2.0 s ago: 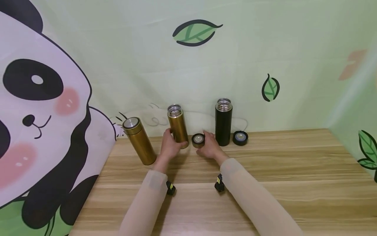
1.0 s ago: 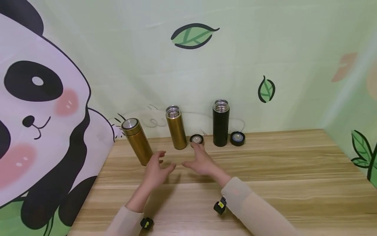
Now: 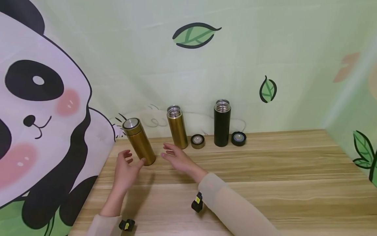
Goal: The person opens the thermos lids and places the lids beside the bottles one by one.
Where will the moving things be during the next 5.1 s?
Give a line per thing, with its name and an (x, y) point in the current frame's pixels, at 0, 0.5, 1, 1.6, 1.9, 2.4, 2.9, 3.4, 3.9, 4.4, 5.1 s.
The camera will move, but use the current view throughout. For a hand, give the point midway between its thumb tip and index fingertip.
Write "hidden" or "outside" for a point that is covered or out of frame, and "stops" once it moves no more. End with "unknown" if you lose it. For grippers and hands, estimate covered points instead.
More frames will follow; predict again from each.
gold thermos bottle: (142, 146) (142, 146) (141, 146) (141, 146) (142, 146) (146, 148) (156, 150) (165, 151) (175, 152) (188, 156) (202, 160)
gold thermos lid with silver top: (133, 125) (133, 125) (132, 125) (133, 125) (134, 125) (137, 126) (148, 128) (157, 130) (169, 130) (183, 132) (200, 137)
left hand: (139, 151) (140, 145) (143, 144) (144, 142) (144, 143) (149, 145) (158, 147) (168, 148) (177, 148) (189, 151) (202, 155)
right hand: (163, 146) (156, 148) (154, 149) (153, 149) (153, 148) (157, 148) (165, 148) (174, 149) (182, 150) (193, 153) (206, 158)

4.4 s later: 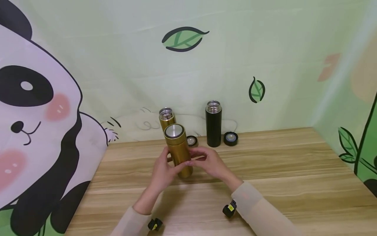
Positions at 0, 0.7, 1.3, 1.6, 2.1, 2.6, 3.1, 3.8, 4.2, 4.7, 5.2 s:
gold thermos bottle: (181, 157) (195, 161) (205, 166) (210, 167) (213, 169) stops
gold thermos lid with silver top: (175, 134) (192, 138) (204, 142) (209, 144) (213, 146) stops
left hand: (182, 152) (195, 155) (204, 159) (209, 161) (212, 162) (212, 162) (214, 159) stops
right hand: (186, 154) (199, 159) (208, 163) (212, 166) (216, 167) (216, 167) (218, 162) (224, 152) (222, 148) (216, 144) (209, 145)

